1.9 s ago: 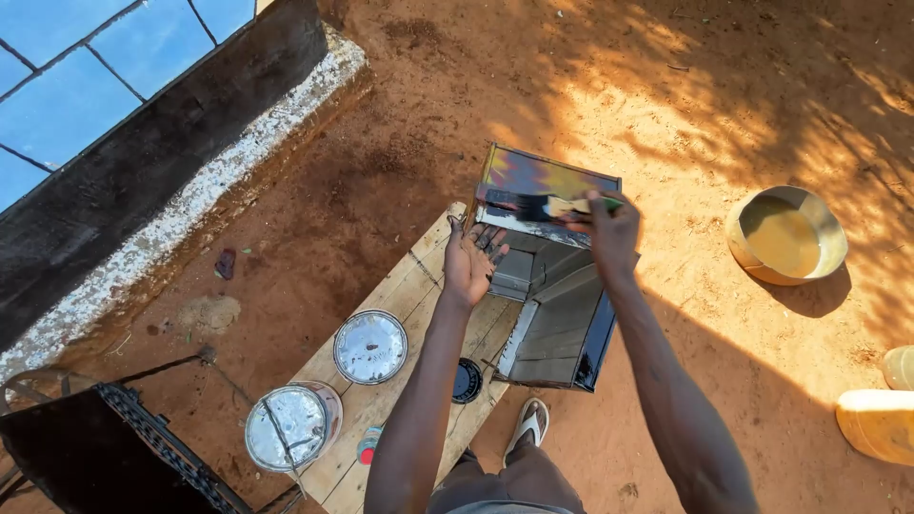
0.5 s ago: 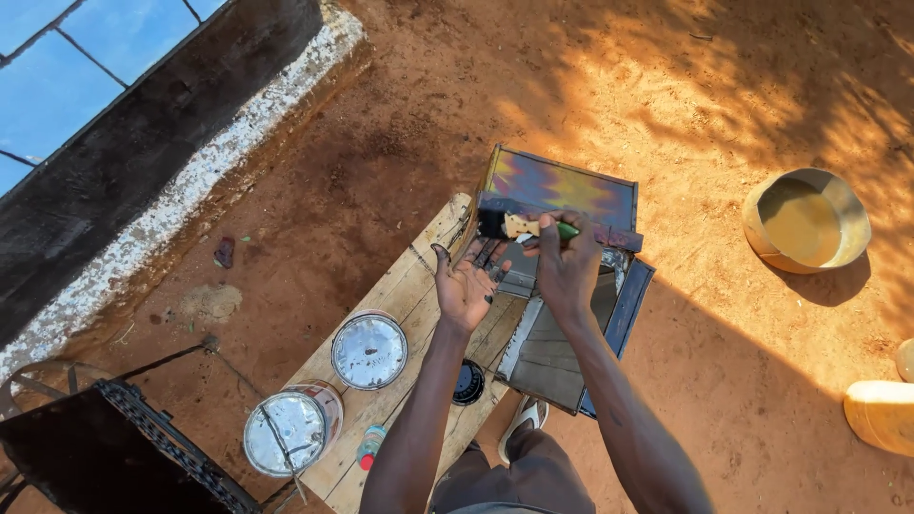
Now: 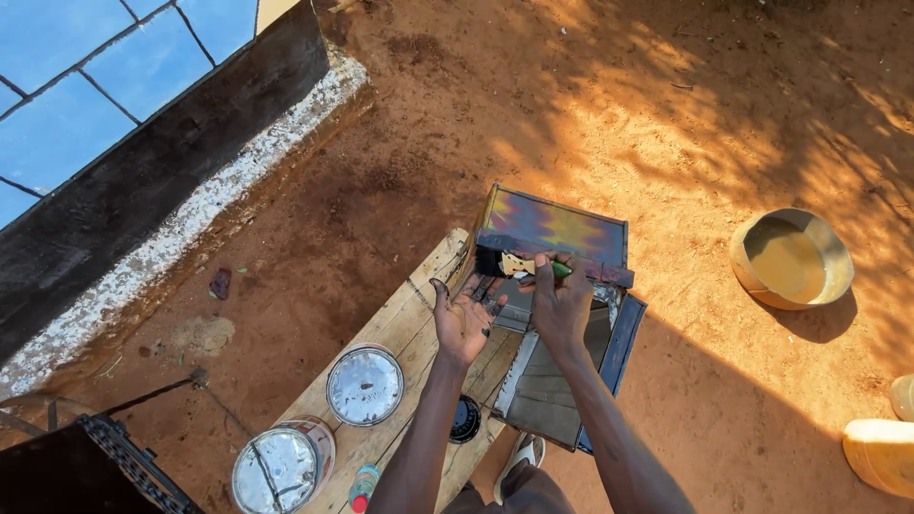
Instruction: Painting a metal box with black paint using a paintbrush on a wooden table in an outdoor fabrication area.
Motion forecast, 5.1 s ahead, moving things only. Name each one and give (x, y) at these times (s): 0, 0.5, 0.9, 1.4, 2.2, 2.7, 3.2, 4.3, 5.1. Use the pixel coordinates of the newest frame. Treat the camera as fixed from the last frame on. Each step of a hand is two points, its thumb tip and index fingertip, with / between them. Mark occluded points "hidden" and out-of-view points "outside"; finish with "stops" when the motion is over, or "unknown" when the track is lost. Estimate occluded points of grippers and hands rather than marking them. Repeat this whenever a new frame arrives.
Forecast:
paintbrush with green-tipped wooden handle: (520, 264) (541, 268) (572, 281) (583, 293) (560, 288) (619, 306) (590, 292) (586, 292) (641, 302)
left hand: (436, 280)/(483, 270) (437, 279)/(483, 271) (438, 280)/(481, 273) (435, 279)/(482, 270) (442, 280)/(479, 269) (443, 282)/(479, 270) (440, 282)/(478, 271) (442, 278)/(476, 270) (474, 283)/(508, 279)
right hand: (548, 261)/(544, 257) (559, 264)/(561, 261) (584, 273)/(592, 276) (597, 306)/(587, 294) (562, 289)/(563, 283) (615, 307)/(620, 300) (613, 282)/(605, 286) (595, 282)/(594, 281) (650, 302)/(654, 299)

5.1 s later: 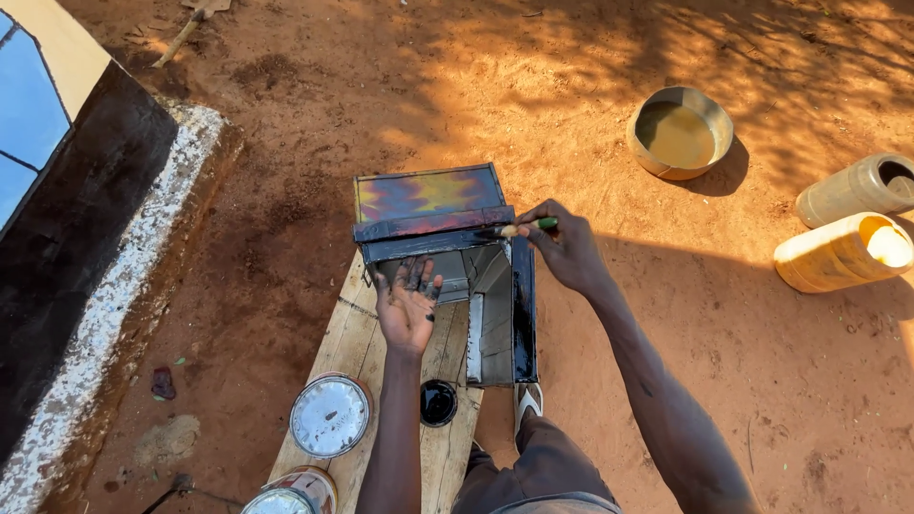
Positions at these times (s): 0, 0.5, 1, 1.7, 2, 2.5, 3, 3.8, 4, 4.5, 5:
paintbrush with green-tipped wooden handle: (514, 230) (529, 227) (531, 234) (523, 217) (533, 196) (526, 202) (496, 218) (535, 225) (530, 223) (540, 194) (552, 176)
left hand: (375, 275)/(408, 258) (397, 270)/(416, 265) (404, 266)/(418, 263) (407, 266)/(420, 257) (407, 266)/(422, 256) (407, 264)/(421, 254) (407, 268)/(419, 260) (409, 267)/(418, 256) (409, 266)/(416, 254) (400, 271)/(410, 261) (363, 276)/(392, 263)
right hand: (520, 226)/(524, 222) (530, 226)/(531, 220) (540, 217)/(539, 207) (520, 207)/(520, 203) (529, 190)/(528, 185) (518, 196)/(520, 196) (505, 211)/(507, 209) (533, 235)/(538, 231) (534, 237)/(539, 235) (534, 194)/(538, 194) (560, 159)/(564, 162)

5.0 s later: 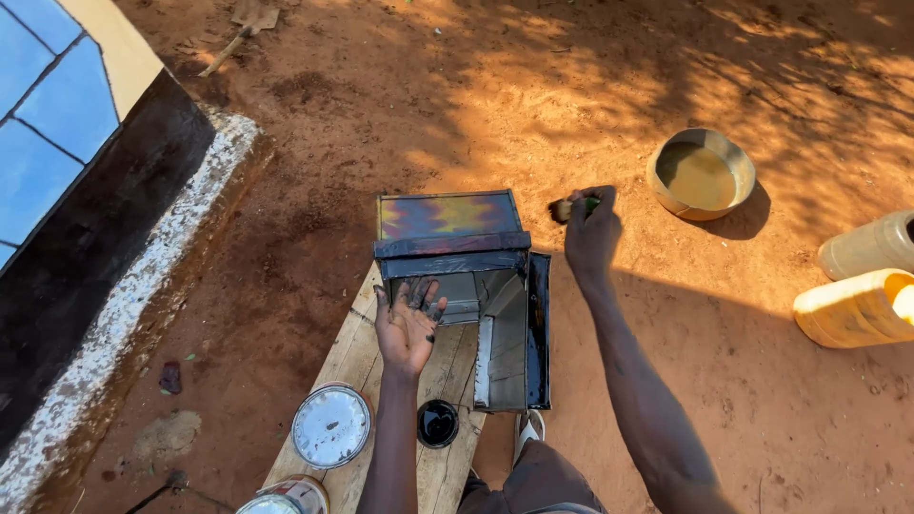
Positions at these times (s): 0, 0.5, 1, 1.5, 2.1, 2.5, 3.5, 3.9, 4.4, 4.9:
paintbrush with green-tipped wooden handle: (571, 208) (446, 242) (382, 253) (416, 239) (443, 228) (485, 191) (455, 298) (429, 437) (428, 427) (430, 428)
left hand: (379, 290)/(408, 279) (366, 292)/(404, 282) (369, 289)/(406, 276) (373, 288)/(409, 274) (376, 287)/(410, 277) (372, 288)/(404, 273) (375, 318)/(401, 301) (369, 432)/(384, 418) (403, 475)/(414, 461) (387, 479)/(401, 466)
right hand: (581, 192)/(585, 196) (461, 214)/(463, 218) (400, 226)/(399, 231) (414, 222)/(414, 223) (452, 189)/(455, 195) (511, 162)/(516, 171) (478, 289)/(482, 292) (433, 438)/(426, 432) (429, 424)/(425, 421) (433, 418)/(429, 414)

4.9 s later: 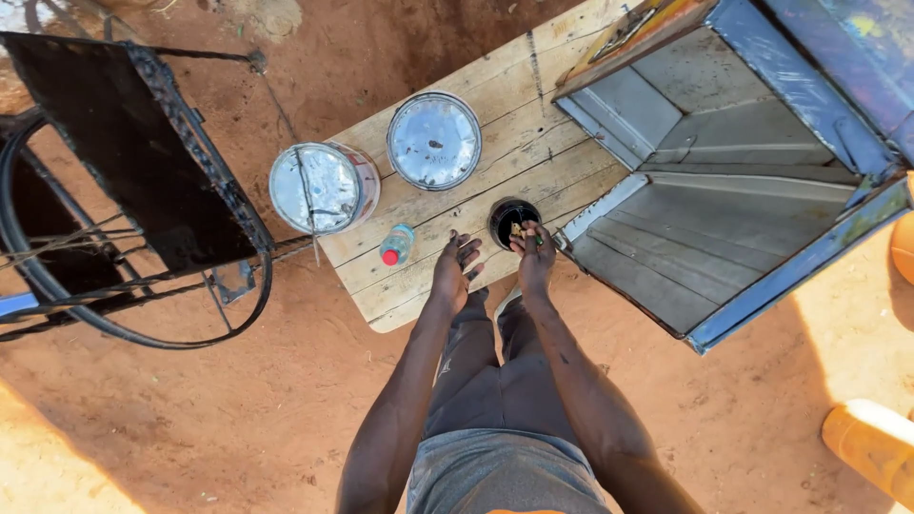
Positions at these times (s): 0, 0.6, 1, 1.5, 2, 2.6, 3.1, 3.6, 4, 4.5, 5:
paintbrush with green-tipped wooden handle: (520, 231) (548, 259) (555, 284) (525, 308) (725, 366) outside outside outside outside outside outside
left hand: (454, 238)/(468, 236) (465, 246)/(477, 244) (470, 269)/(482, 269) (455, 290)/(474, 291) (477, 256)/(505, 250) (671, 75)/(682, 68) (677, 45)/(685, 38) outside (738, 45)/(713, 46) (855, 20)/(749, 30) outside/(774, 101)
right hand: (532, 227)/(528, 218) (575, 279)/(570, 269) (583, 301)/(575, 289) (510, 321)/(507, 303) (796, 440)/(782, 396) outside outside outside outside outside outside

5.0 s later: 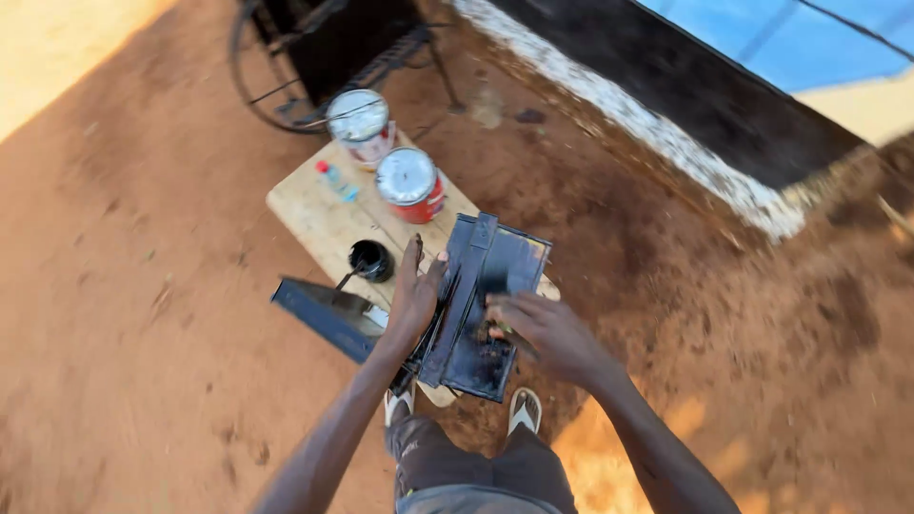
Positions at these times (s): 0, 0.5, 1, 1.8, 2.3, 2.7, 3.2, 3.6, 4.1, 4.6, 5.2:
paintbrush with green-tipped wooden handle: (497, 327) (474, 382) (498, 315) (519, 367) (505, 397) (478, 373) (491, 380) (512, 389) (537, 344) (534, 343) (538, 319)
left hand: (444, 252)/(414, 237) (449, 430)/(415, 397) (511, 486)/(469, 444) (511, 416)/(478, 412) (532, 407)/(488, 402) (512, 389)/(451, 409) (507, 388)/(444, 413) (509, 382)/(446, 396) (503, 386)/(446, 389) (504, 384)/(448, 379) (513, 389)/(449, 379)
right hand: (499, 330)/(486, 307) (484, 385)/(469, 370) (500, 308)/(483, 299) (518, 348)/(511, 357) (510, 390)/(497, 387) (475, 362)/(467, 357) (491, 358)/(482, 360) (497, 377)/(492, 366) (541, 329)/(528, 323) (544, 324)/(529, 319) (547, 294)/(536, 296)

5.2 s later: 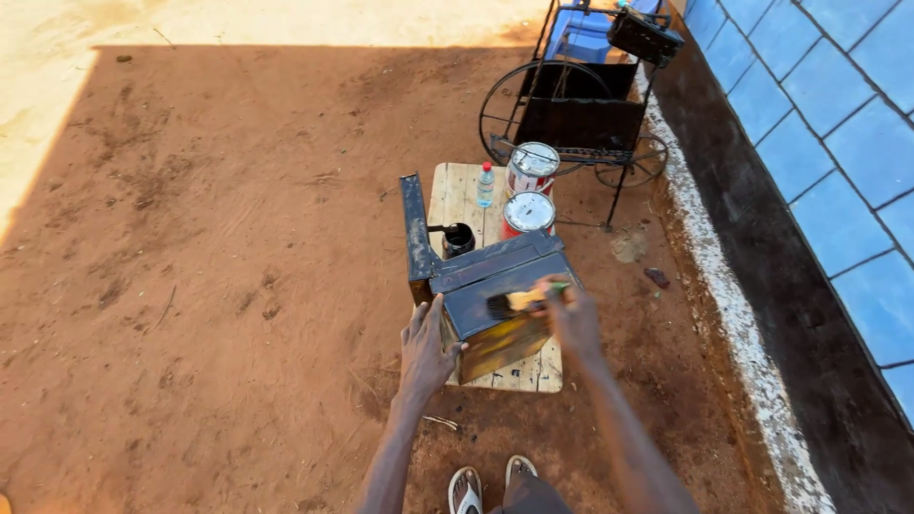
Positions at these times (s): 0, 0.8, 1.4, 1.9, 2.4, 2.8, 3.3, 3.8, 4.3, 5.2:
paintbrush with green-tipped wooden handle: (527, 298) (583, 284) (579, 259) (597, 274) (593, 279) (607, 278) (605, 273) (659, 228) (620, 223) (516, 156)
left hand: (469, 343)/(440, 294) (464, 343)/(440, 294) (460, 343)/(438, 296) (463, 340)/(441, 293) (465, 342)/(442, 295) (465, 344)/(442, 295) (466, 342)/(441, 294) (473, 343)/(448, 306) (532, 274)/(514, 258) (494, 225)/(502, 227)
right hand: (547, 285)/(539, 285) (609, 270)/(607, 271) (601, 251)/(594, 250) (620, 264)/(615, 261) (605, 271)/(611, 267) (615, 271)/(620, 269) (609, 264)/(611, 259) (666, 221)/(672, 219) (629, 208)/(622, 215) (523, 148)/(522, 153)

